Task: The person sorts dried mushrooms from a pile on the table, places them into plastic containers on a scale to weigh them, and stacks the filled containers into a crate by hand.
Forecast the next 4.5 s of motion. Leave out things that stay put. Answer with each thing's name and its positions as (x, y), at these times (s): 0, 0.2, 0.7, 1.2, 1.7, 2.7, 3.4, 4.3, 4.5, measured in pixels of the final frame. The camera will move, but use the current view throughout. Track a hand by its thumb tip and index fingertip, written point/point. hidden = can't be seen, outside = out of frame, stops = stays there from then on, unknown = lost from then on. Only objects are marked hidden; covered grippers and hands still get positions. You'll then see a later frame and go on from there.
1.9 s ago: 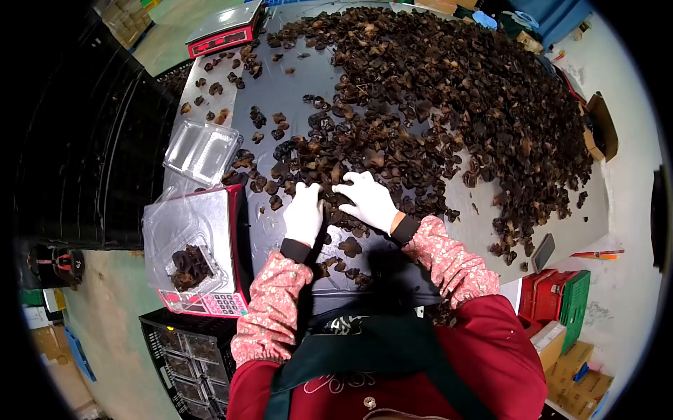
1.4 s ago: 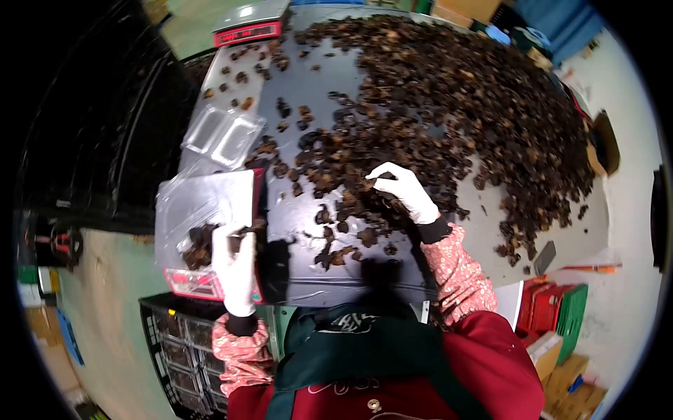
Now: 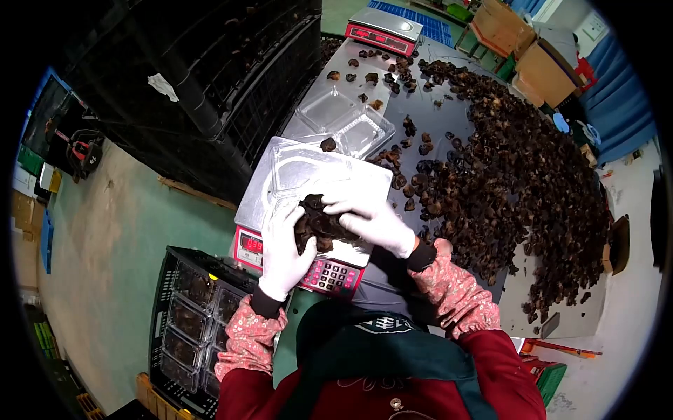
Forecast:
dried mushroom piece: hidden hidden hidden hidden hidden (422, 268) (402, 278) (377, 281) (400, 283)
left hand: (308, 240)/(299, 208) (302, 244)/(286, 201) (285, 209)/(284, 203) (305, 213)/(302, 211) (316, 194)/(310, 190) (421, 278)/(420, 259) (401, 287)/(399, 267) (370, 292)/(370, 284) (387, 285)/(388, 284)
right hand: (344, 222)/(329, 210) (336, 157)/(331, 145) (328, 161)/(322, 153) (395, 267)/(393, 256) (478, 281)/(478, 274) (475, 278)/(469, 278) (419, 249)/(416, 238) (378, 300)/(372, 270) (402, 293)/(397, 267)

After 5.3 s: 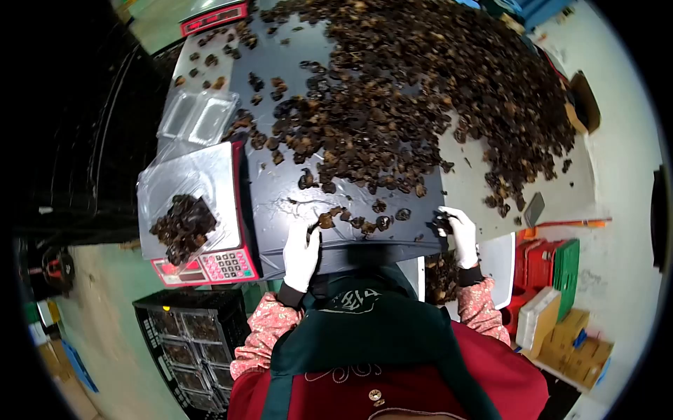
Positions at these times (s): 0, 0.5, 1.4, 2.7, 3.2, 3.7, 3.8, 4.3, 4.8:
left hand: (316, 233)/(313, 222) (318, 218)/(312, 216) (375, 230)/(371, 219) (277, 259)/(274, 246) (300, 221)/(290, 197) (414, 231)/(418, 225) (451, 254)/(463, 235) (297, 263)/(308, 251) (220, 296)/(227, 281)
right hand: (450, 219)/(441, 211) (408, 222)/(409, 208) (416, 213)/(410, 204) (173, 224)/(160, 200) (341, 230)/(348, 200) (412, 222)/(404, 204) (455, 235)/(450, 218) (266, 217)/(254, 203) (179, 203)/(181, 195)

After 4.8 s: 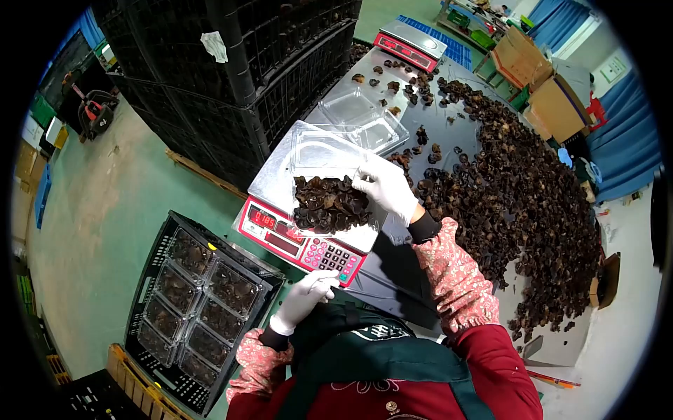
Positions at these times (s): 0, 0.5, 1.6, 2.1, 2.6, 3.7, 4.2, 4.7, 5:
clear plastic clamshell container: (330, 185) (330, 185) (330, 185) (330, 185) (332, 198) (202, 338) (236, 283) hidden hidden
left hand: (327, 283)/(337, 274) (345, 279)/(356, 270) (360, 294)/(371, 287) (288, 227)/(287, 215) (285, 223)/(297, 216) (185, 343)/(176, 338) (213, 238)/(216, 244) (387, 148)/(384, 145) (376, 129)/(376, 130)
right hand: (354, 183)/(360, 179) (356, 180)/(358, 174) (426, 263)/(428, 257) (369, 152)/(379, 140) (380, 202)/(381, 202) (278, 356)/(270, 347) (366, 290)/(357, 289) (427, 303)/(419, 297) (437, 302)/(430, 296)

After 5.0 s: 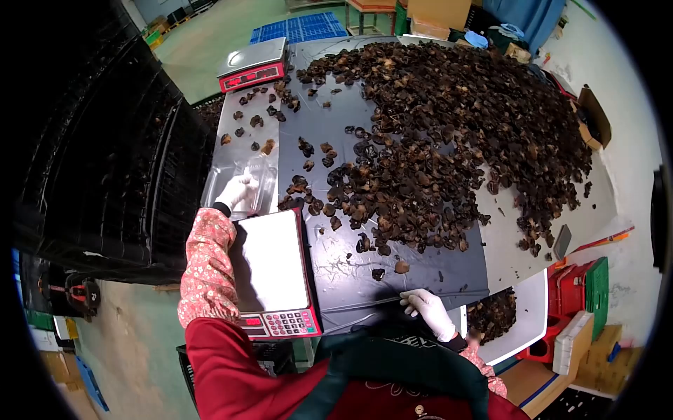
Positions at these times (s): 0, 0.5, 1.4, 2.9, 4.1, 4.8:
clear plastic clamshell container: (240, 183) (233, 183) (235, 238) (237, 272) stops
handful of dried mushrooms: hidden hidden hidden (443, 199) (256, 267) (256, 267)
left hand: (256, 183)/(256, 185) (234, 170)/(234, 167) (249, 268)/(246, 259) (317, 253)/(311, 236) (284, 299)/(277, 279) (376, 233)/(370, 229)
right hand: (410, 298)/(401, 295) (400, 297)/(397, 292) (438, 280)/(440, 266) (443, 188)/(435, 176) (400, 260)/(410, 228) (401, 232)/(394, 210)

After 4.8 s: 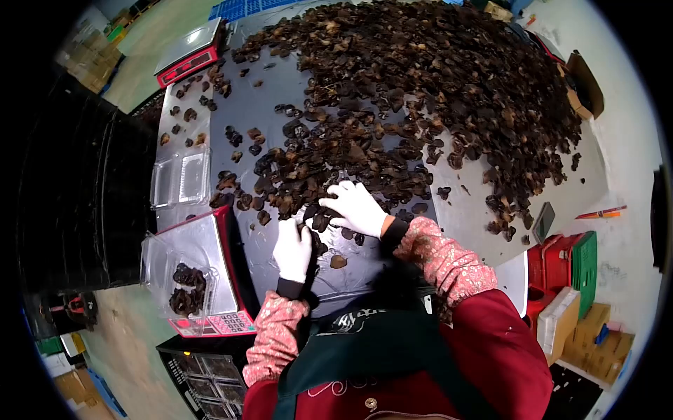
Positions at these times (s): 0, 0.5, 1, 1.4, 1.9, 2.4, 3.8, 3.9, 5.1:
handful of dried mushrooms: hidden hidden (361, 173) (316, 216) (171, 302) (181, 309) hidden hidden hidden
handful of dried mushrooms: hidden hidden hidden (376, 207) (397, 200) (183, 279) (188, 292) (188, 292) hidden
left hand: (304, 228)/(298, 223) (340, 203)/(340, 192) (362, 176)/(355, 165) (323, 222)/(316, 208) (172, 304)/(162, 297) (194, 314)/(160, 301) (350, 294)/(348, 271) (347, 278)/(346, 261) (323, 195)/(317, 185)
right hand: (334, 224)/(323, 200) (420, 185)/(422, 159) (413, 188)/(413, 183) (388, 218)/(380, 199) (399, 194)/(395, 184) (161, 284)/(157, 280) (424, 284)/(421, 275) (459, 288)/(457, 282) (386, 208)/(377, 190)

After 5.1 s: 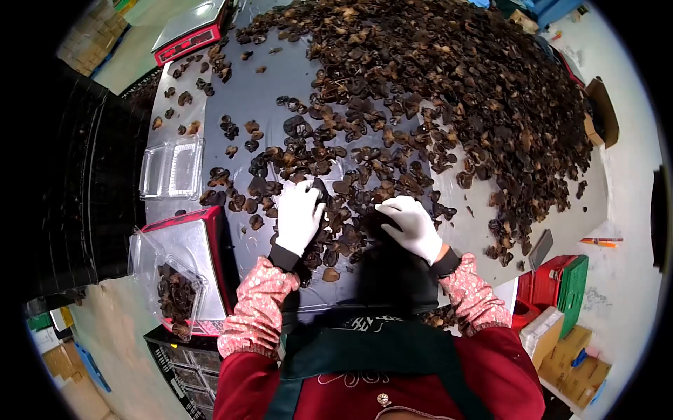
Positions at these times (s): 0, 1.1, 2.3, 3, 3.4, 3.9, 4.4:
clear plastic clamshell container: (168, 283) (168, 283) (168, 283) (168, 283) (160, 284) (160, 288) (161, 296)
handful of dried mushrooms: hidden hidden (302, 241) (308, 245) (173, 324) (172, 305) (172, 303)
left hand: (322, 205)/(317, 195) (259, 266)/(262, 250) (286, 236)/(277, 228) (156, 319)/(143, 307) (156, 322)/(142, 309) (174, 313)/(148, 301) (140, 303)/(132, 295)
right hand: (387, 228)/(381, 209) (319, 177)/(325, 170) (309, 249)/(293, 228) (296, 229)/(293, 228) (155, 322)/(153, 312) (183, 311)/(162, 292) (196, 308)/(187, 293)

